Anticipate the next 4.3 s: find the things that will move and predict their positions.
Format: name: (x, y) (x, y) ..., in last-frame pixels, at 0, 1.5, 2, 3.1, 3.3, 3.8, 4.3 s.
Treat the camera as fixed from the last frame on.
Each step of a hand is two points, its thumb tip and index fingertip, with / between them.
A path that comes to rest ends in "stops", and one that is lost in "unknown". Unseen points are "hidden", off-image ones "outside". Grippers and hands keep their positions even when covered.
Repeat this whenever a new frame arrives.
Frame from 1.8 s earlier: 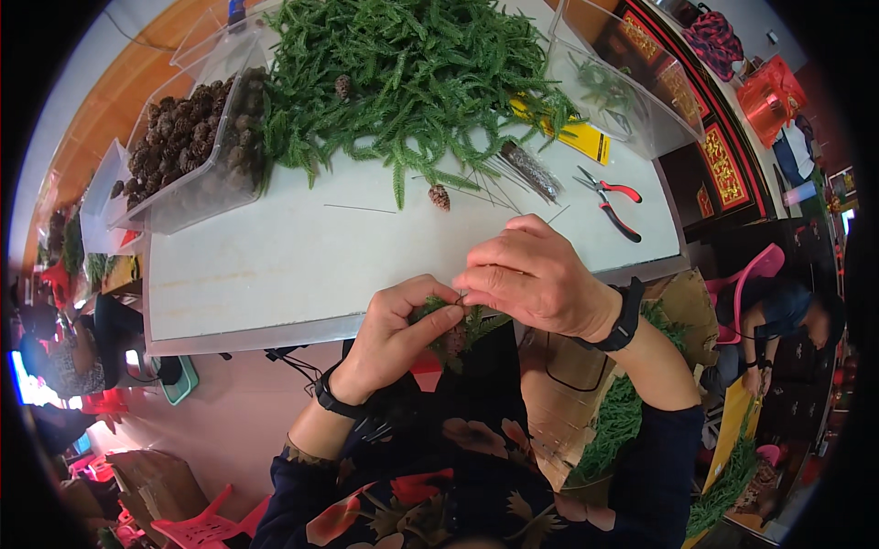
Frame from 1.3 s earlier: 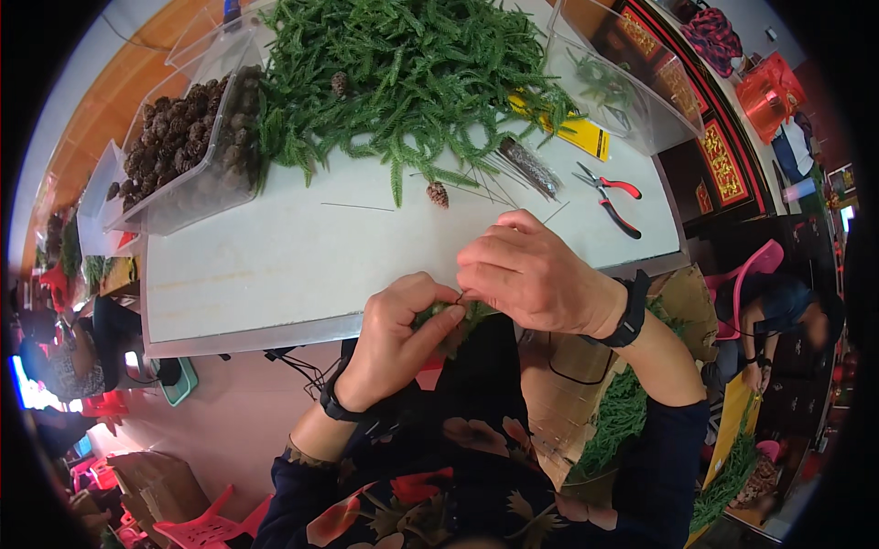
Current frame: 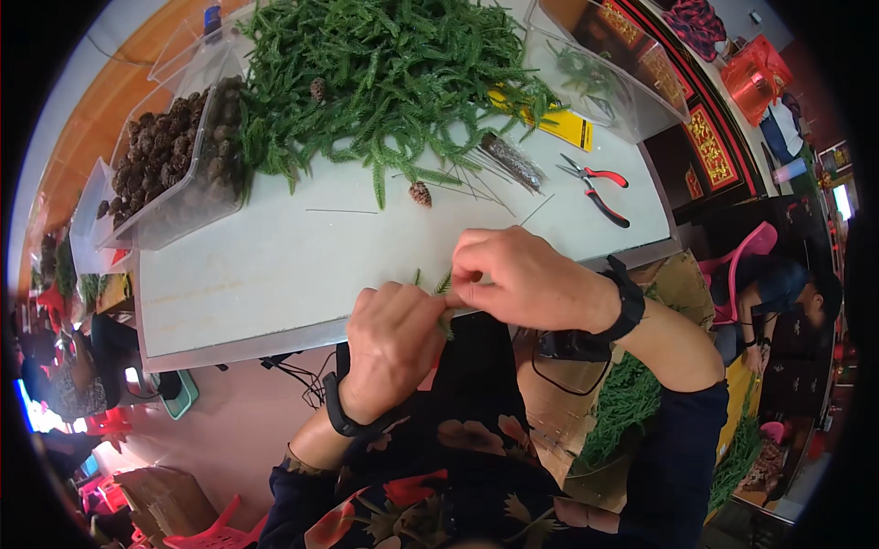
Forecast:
green pine sprig with pine cone: (439, 302) (431, 313) (439, 335) (420, 333) (418, 325) (398, 308) (403, 301)
red and black pliers: (593, 184) (601, 177) (496, 329) (471, 310) (471, 301) (457, 309) (454, 308)
left hand: (438, 313)/(439, 307) (415, 299)/(427, 296) (430, 326)/(436, 326) (421, 310)/(430, 311) (415, 301)/(424, 297) (395, 293)/(396, 290) (396, 290)/(395, 286)
right hand: (466, 298)/(468, 288) (599, 196)/(603, 177) (486, 344)/(485, 309) (469, 324)/(471, 303) (472, 319)/(475, 295) (461, 331)/(477, 305) (452, 330)/(470, 305)

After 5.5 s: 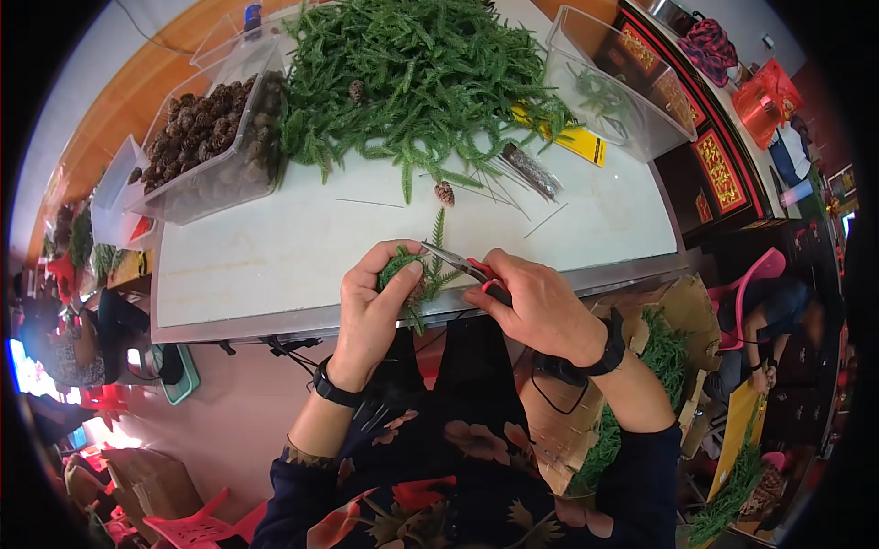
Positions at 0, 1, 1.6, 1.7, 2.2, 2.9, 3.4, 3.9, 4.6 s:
green pine sprig with pine cone: (416, 279) (426, 279) (430, 281) (431, 281) (425, 282) (425, 288) (429, 286) (426, 282) (449, 251)
red and black pliers: (475, 270) (485, 269) (490, 283) (489, 283) (477, 279) (474, 286) (476, 282) (476, 279) (503, 256)
left hand: (416, 268)/(421, 254) (431, 277)/(430, 254) (428, 281)/(430, 254) (428, 281)/(432, 254) (424, 282)/(427, 259) (425, 288)/(430, 266) (425, 280)/(432, 262) (428, 275)/(435, 257) (450, 271)/(438, 239)
right hand: (469, 299)/(498, 280) (486, 300)/(488, 269) (482, 320)/(483, 311) (481, 319)/(479, 301) (478, 313)/(481, 291) (480, 324)/(478, 293) (481, 311)/(500, 289) (471, 312)/(475, 295) (499, 284)/(517, 273)

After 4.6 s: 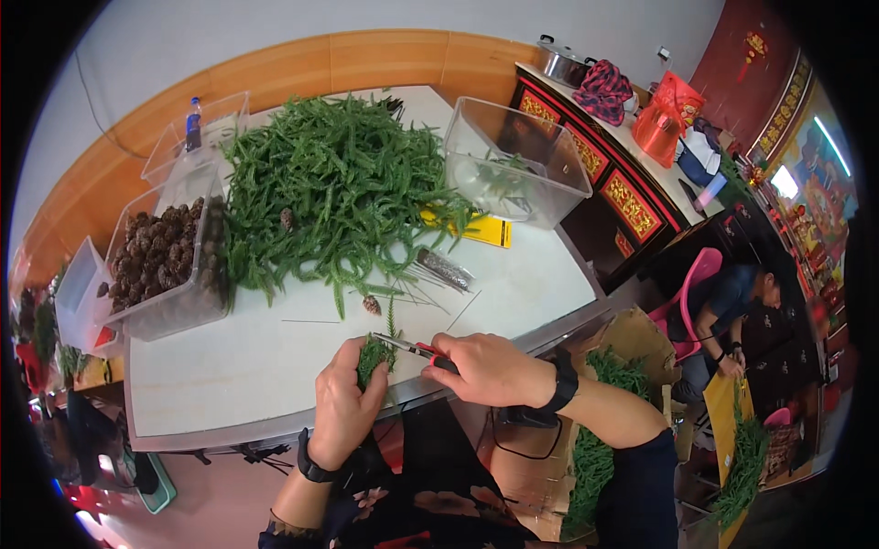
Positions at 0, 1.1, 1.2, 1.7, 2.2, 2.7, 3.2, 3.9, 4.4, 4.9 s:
green pine sprig with pine cone: (375, 357) (504, 180) (502, 194) (502, 194) hidden hidden hidden hidden hidden hidden
red and black pliers: (422, 351) (533, 179) (532, 190) (557, 228) (507, 292) (500, 291) stops
clear plastic bin with a few sprigs: (514, 162) (518, 163) (512, 171) (520, 196) stops
left hand: (385, 370)/(370, 345) (377, 406)/(368, 381) (376, 410)/(367, 385) (370, 413)/(361, 387) (351, 364)/(337, 341) (319, 338)/(307, 332) (305, 329)/(297, 319) (282, 323)/(277, 305) (424, 349)/(428, 292) (401, 354)/(397, 288)
right hand: (427, 373)/(442, 360) (529, 191)/(543, 184) (526, 204)/(543, 199) (548, 235)/(566, 222) (502, 309)/(516, 282) (426, 345)/(411, 300) (286, 408)/(238, 387) (258, 400)/(229, 371) (371, 323)/(377, 309) (336, 339)/(340, 323)

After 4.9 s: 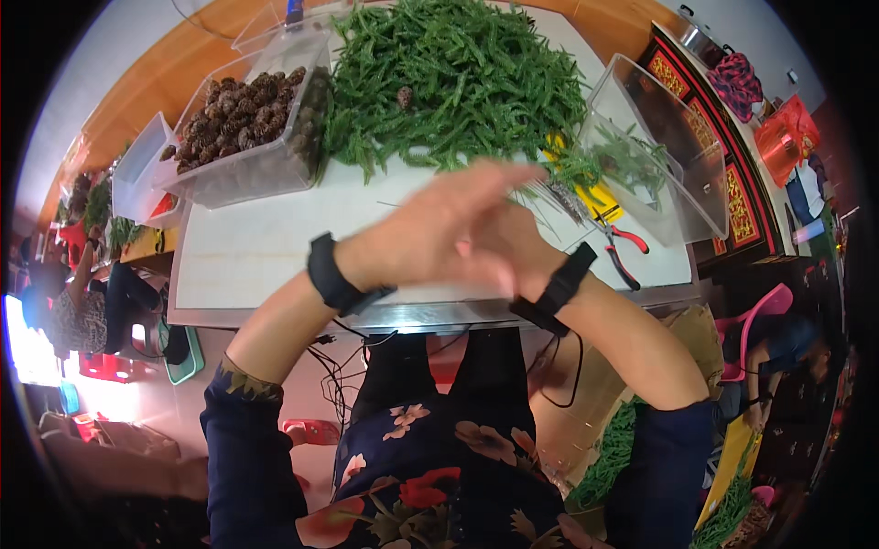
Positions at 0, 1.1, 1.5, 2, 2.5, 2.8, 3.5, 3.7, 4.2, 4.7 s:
wired brown pine cone: (404, 97) (427, 192) (434, 245) (452, 245) (525, 116) (514, 133) (488, 160) (488, 160) (469, 166) hidden
green pine sprig: hidden hidden hidden hidden hidden (449, 146) (433, 145) (420, 139) (441, 140) (438, 155)
left hand: (522, 270)/(539, 196) (439, 199)/(423, 171) (443, 255)/(418, 220) (445, 252)/(427, 211) (455, 169)/(459, 167) (422, 131)/(425, 133) (413, 141)/(409, 133) (395, 135)/(390, 129) (422, 143)/(419, 135) (429, 154)/(423, 133)
right hand: (440, 235)/(448, 219) (476, 211)/(469, 206) (436, 224)/(427, 223) (456, 228)/(452, 236) (542, 93)/(525, 100) (521, 111)/(510, 120) (485, 135)/(469, 139) (486, 137)/(469, 141) (466, 150)/(459, 155) (455, 175)/(457, 170)

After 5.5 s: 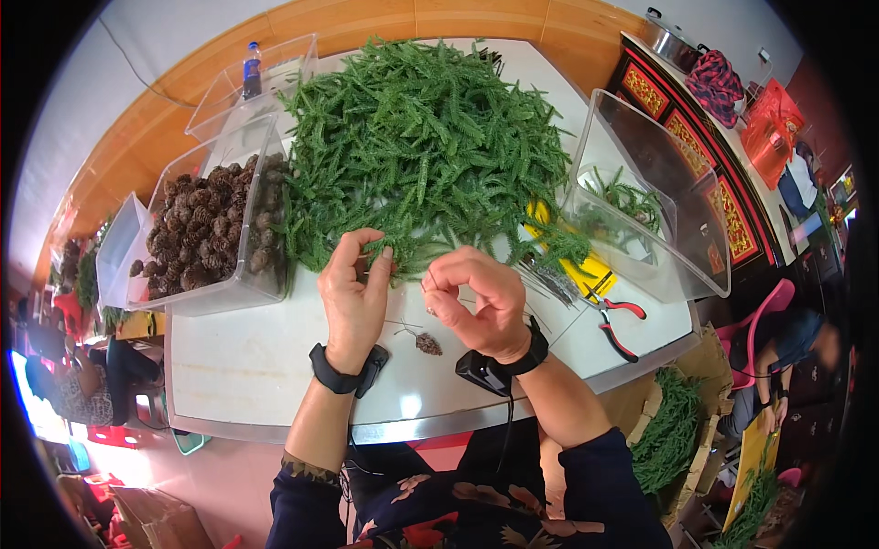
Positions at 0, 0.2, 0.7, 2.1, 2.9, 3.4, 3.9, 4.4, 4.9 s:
green pine sprig: (393, 255) (401, 259) (407, 261) (407, 268) (401, 269) (399, 269) (389, 255) stops
left hand: (389, 257)/(381, 241) (393, 257)/(390, 245) (389, 252)/(400, 242) (393, 251)/(405, 258) (409, 264)/(412, 259) (414, 266)/(414, 255) (384, 247)/(386, 235) (360, 241)/(377, 233) (360, 243)/(376, 233)
right hand: (426, 289)/(432, 285) (420, 276)/(427, 273) (431, 261)/(435, 263) (428, 268)/(436, 265) (413, 287)/(432, 273) (411, 285)/(435, 280) (422, 268)/(423, 247) (431, 259)/(423, 251) (436, 254)/(427, 249)

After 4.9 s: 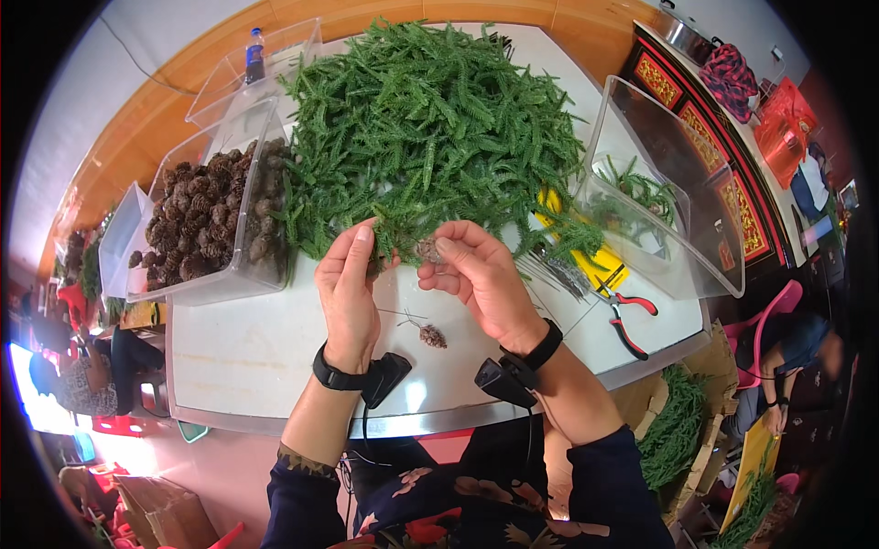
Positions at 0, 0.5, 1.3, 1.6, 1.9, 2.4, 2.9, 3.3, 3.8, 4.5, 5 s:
wired brown pine cone: (429, 250) (427, 249) (421, 250) (415, 260) (416, 266) (432, 279) (438, 289) (431, 287) (423, 284) (431, 303) hidden
green pine sprig: (396, 237) (394, 235) (405, 242) (415, 241) (421, 244) (421, 265) (429, 273) (430, 271) (435, 288) (446, 307) (440, 276)
left hand: (362, 230)/(380, 219) (354, 231)/(373, 218) (398, 245)/(409, 234) (397, 249)/(407, 235) (404, 253)/(420, 240) (430, 260)/(435, 255) (439, 271)/(441, 263) (438, 267)/(442, 253) (422, 257)/(432, 252) (443, 278)/(450, 277) (451, 274)/(446, 263)
right hand: (442, 242)/(433, 236) (443, 242)/(434, 236) (434, 247)/(432, 240) (419, 271)/(430, 258) (415, 280)/(431, 268) (444, 234)/(439, 227) (441, 259)/(437, 258) (449, 238)/(444, 243) (441, 254)/(442, 245) (461, 282)/(452, 274) (468, 271)/(469, 256)

